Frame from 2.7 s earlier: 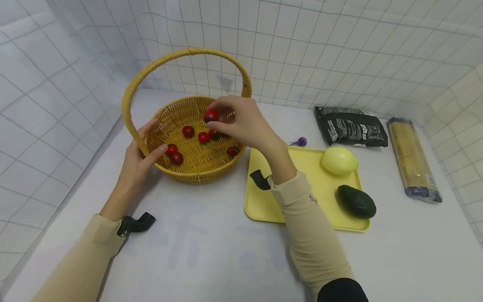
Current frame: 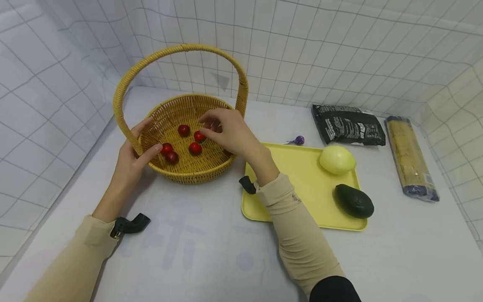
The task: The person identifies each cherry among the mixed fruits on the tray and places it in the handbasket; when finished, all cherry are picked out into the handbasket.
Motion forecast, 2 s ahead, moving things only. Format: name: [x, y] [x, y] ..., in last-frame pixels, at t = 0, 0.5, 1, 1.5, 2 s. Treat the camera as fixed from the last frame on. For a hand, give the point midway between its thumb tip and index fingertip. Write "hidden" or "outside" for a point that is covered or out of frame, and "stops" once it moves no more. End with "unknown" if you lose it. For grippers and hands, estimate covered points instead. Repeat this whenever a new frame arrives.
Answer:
right hand: [193, 128] [197, 128] [218, 135] [253, 145] [291, 143]

